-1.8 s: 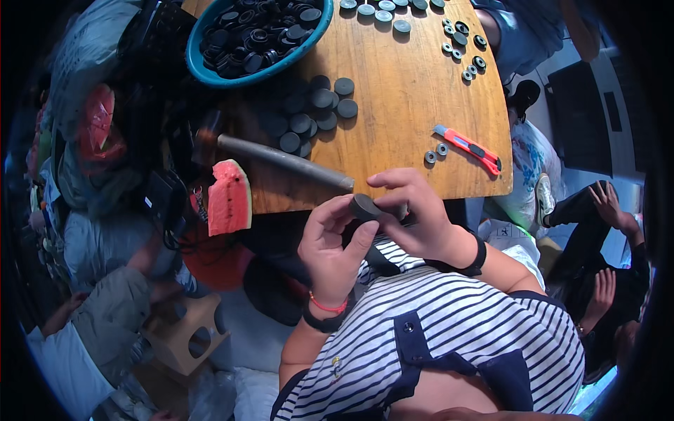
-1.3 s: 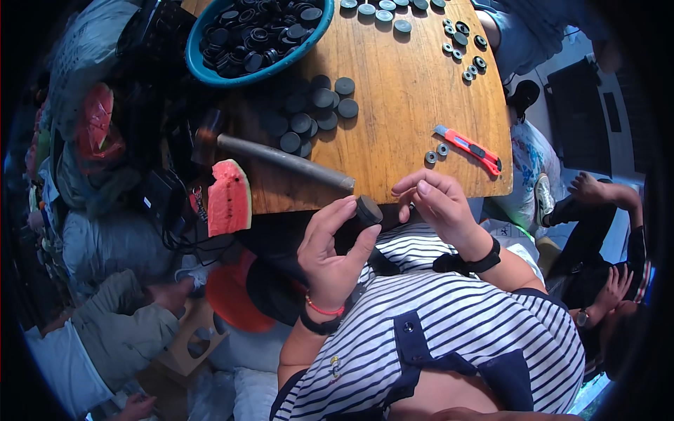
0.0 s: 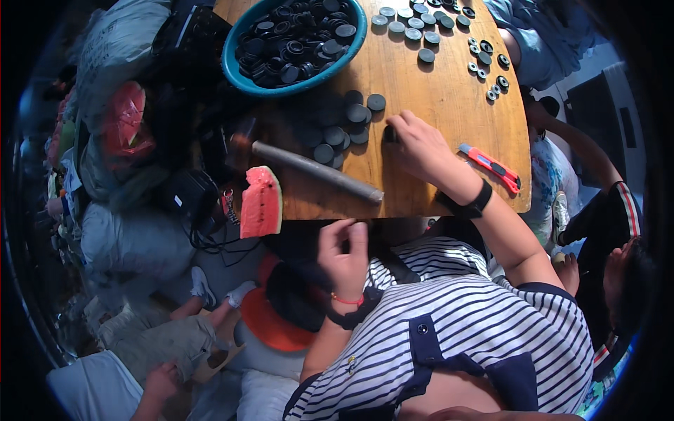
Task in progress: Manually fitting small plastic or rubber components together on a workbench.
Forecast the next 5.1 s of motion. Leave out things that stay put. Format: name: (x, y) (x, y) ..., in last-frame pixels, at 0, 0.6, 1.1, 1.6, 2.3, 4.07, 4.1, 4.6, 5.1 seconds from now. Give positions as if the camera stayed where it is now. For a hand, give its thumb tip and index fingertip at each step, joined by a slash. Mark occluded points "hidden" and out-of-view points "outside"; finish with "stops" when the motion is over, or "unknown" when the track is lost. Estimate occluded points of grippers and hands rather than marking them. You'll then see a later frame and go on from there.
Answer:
watermelon slice: (261, 204) (283, 213) (544, 172) (591, 200) (609, 237) (592, 327) (593, 327) (609, 294) (609, 294)
black plastic disc: (391, 134) (401, 138) (401, 138) (391, 136) (401, 154) (382, 198) (382, 198) (408, 203) (409, 230)
left hand: (358, 230)/(345, 218) (288, 247)/(275, 233) (477, 210)/(468, 167) (387, 162)/(376, 138) (396, 164)/(384, 141) (354, 198)/(387, 181) (353, 198)/(387, 181) (377, 199)/(407, 190) (409, 240)/(403, 218)
right hand: (399, 146)/(394, 125) (403, 232)/(391, 204) (541, 202)/(539, 167) (579, 215)/(585, 214) (598, 243)/(596, 244) (598, 246)/(597, 245) (598, 246)/(598, 245) (564, 196)/(568, 182) (419, 236)/(419, 220)

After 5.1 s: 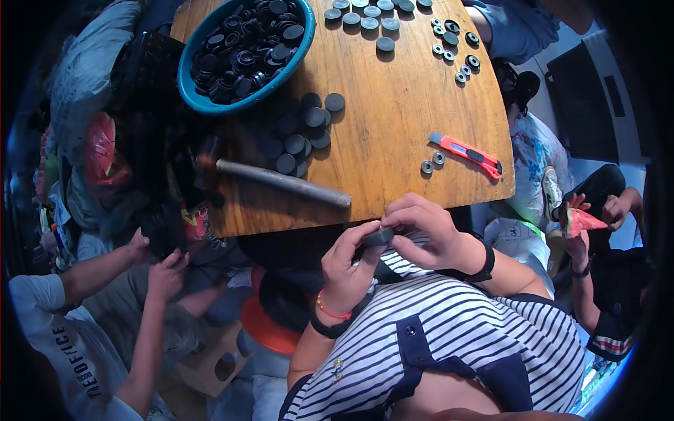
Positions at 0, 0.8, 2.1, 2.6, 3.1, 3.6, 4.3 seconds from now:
black plastic disc: (376, 238) (395, 240) (477, 199) (460, 193) (394, 202) (402, 235) (385, 219)
black plastic disc: (320, 139) (320, 139) (320, 139) (329, 148) (350, 189) (380, 249) hidden
left hand: (381, 244)/(372, 223) (393, 246)/(382, 233) (366, 183)/(354, 171) (336, 152)/(320, 134) (396, 222)/(379, 192) (407, 246)/(396, 225) (390, 237)/(360, 211)
right hand: (391, 241)/(388, 224) (402, 240)/(399, 225) (475, 206)/(466, 192) (440, 197)/(435, 192) (402, 218)/(395, 196) (405, 243)/(404, 225) (434, 225)/(406, 200)

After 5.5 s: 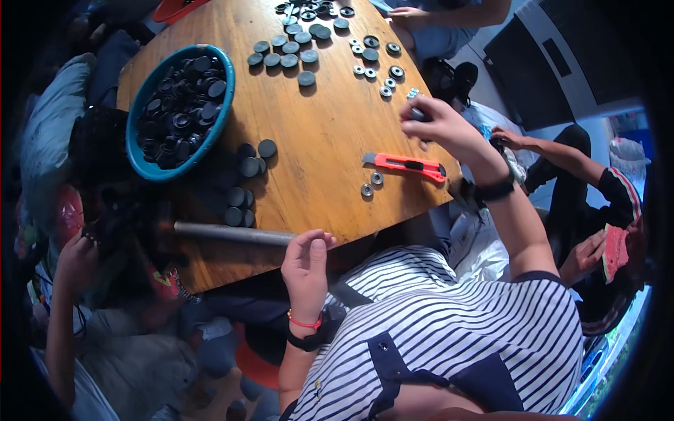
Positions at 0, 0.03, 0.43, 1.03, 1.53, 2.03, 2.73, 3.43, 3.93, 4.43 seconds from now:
black plastic disc: (419, 114) (399, 101) (301, 42) (293, 55) stops
black plastic disc: (266, 148) (266, 148) (266, 148) (316, 250) (344, 273) (328, 255) (329, 264) (309, 256) (334, 271) (337, 276)
left hand: (316, 240)/(320, 233) (316, 243)/(320, 236) (301, 262)/(300, 254) (319, 260)/(308, 242) (342, 278)/(331, 263) (343, 270)/(314, 250) (334, 278)/(312, 248) (320, 271)/(278, 253) (316, 279)/(312, 256) (331, 280)/(335, 259)
right hand: (405, 128)/(402, 121) (387, 115)/(385, 108) (293, 55)/(297, 33) (334, 258)/(311, 233) (358, 271)/(348, 258) (350, 263)/(338, 239) (340, 266)/(321, 243) (361, 212)/(334, 218) (345, 269)/(326, 255) (411, 159)/(410, 145)

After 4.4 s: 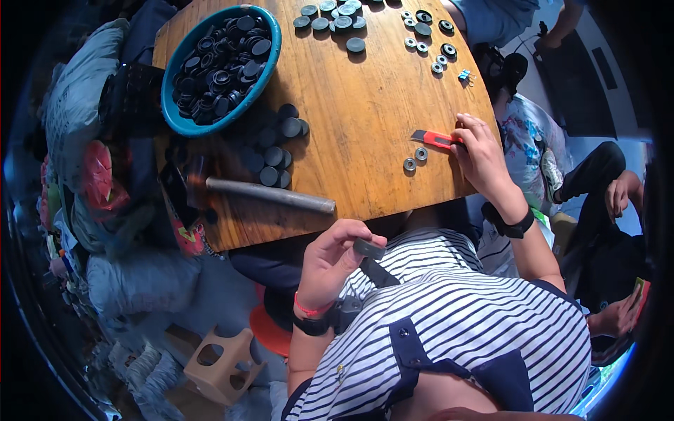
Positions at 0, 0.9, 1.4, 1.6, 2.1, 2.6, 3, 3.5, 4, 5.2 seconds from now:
red utility knife: (447, 142) (413, 236) (416, 238) (417, 238) (411, 237) (408, 231) (395, 235) (395, 234) (387, 125) (396, 108)
black plastic disc: (369, 249) (362, 252) (366, 254) (365, 255) (362, 254) (344, 250) (350, 252) (348, 249) (348, 248) (353, 233)
left hand: (363, 252)/(369, 231) (357, 260)/(352, 241) (362, 262)/(354, 242) (361, 264)/(354, 244) (357, 263)/(352, 244) (337, 259)/(332, 233) (343, 259)/(341, 241) (341, 257)/(335, 241) (339, 257)/(340, 230) (365, 247)/(336, 225)
right hand: (458, 142)/(458, 128) (452, 237)/(422, 219) (454, 237)/(425, 222) (453, 238)/(424, 222) (451, 235)/(421, 220) (431, 230)/(411, 212) (430, 232)/(403, 216) (434, 231)/(406, 218) (404, 137)/(394, 119) (413, 202)/(375, 178)

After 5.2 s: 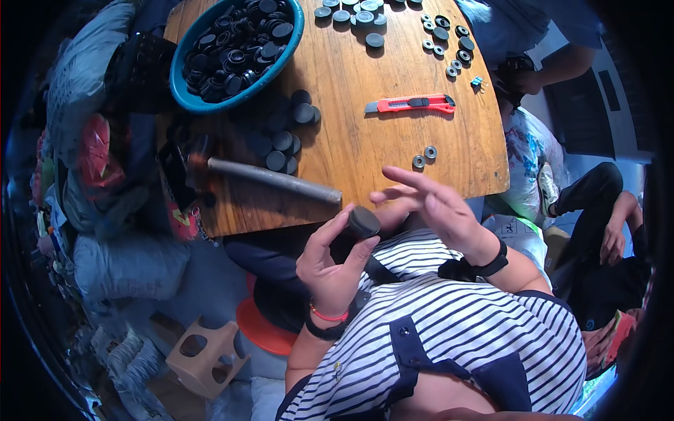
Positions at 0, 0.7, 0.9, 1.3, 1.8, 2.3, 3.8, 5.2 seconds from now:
black plastic disc: (363, 222) (329, 229) (321, 255) (328, 256) (337, 256) (340, 255) hidden hidden
black plastic disc: (302, 113) (302, 113) (305, 106) (360, 228) (369, 226) (375, 230) (367, 37) (367, 37)
black plastic disc: (314, 115) (314, 115) (314, 115) (314, 115) (314, 115) (314, 115) (314, 115) (380, 242)
left hand: (373, 238)/(345, 214) (316, 226)/(330, 212) (306, 230)/(322, 234) (351, 240)/(348, 212) (373, 246)/(352, 216) (371, 241)/(360, 220) (362, 224)/(358, 214) (387, 253)/(374, 232)
right hand: (428, 194)/(388, 168) (357, 169)/(352, 147) (315, 120)/(317, 108) (376, 245)/(352, 211) (411, 196)/(384, 195) (385, 238)/(378, 218) (349, 81)/(345, 65) (395, 244)/(383, 232)

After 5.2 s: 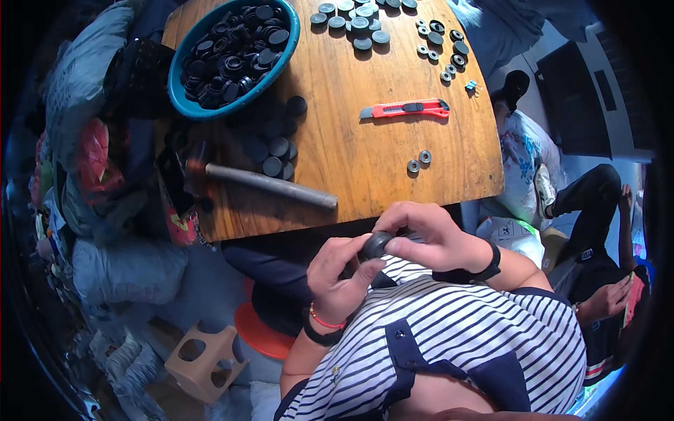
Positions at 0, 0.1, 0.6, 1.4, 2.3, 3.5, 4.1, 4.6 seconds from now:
black plastic disc: (375, 246) (382, 241) (363, 234) (354, 225) (316, 229) hidden hidden hidden
black plastic disc: (296, 105) (296, 105) (296, 105) (296, 105) (296, 105) (373, 240) (371, 236) (361, 237)
left hand: (382, 256)/(369, 236) (382, 256)/(365, 229) (369, 249)/(349, 226) (362, 240)/(348, 217) (303, 241)/(300, 203) (370, 245)/(363, 219) (372, 245)/(363, 231) (351, 250)/(352, 230)
right hand: (389, 247)/(377, 236) (389, 232)/(369, 229) (394, 182)/(368, 187) (363, 232)/(361, 216) (331, 155)/(327, 137) (388, 238)/(375, 217) (380, 245)/(377, 224) (374, 245)/(362, 225)

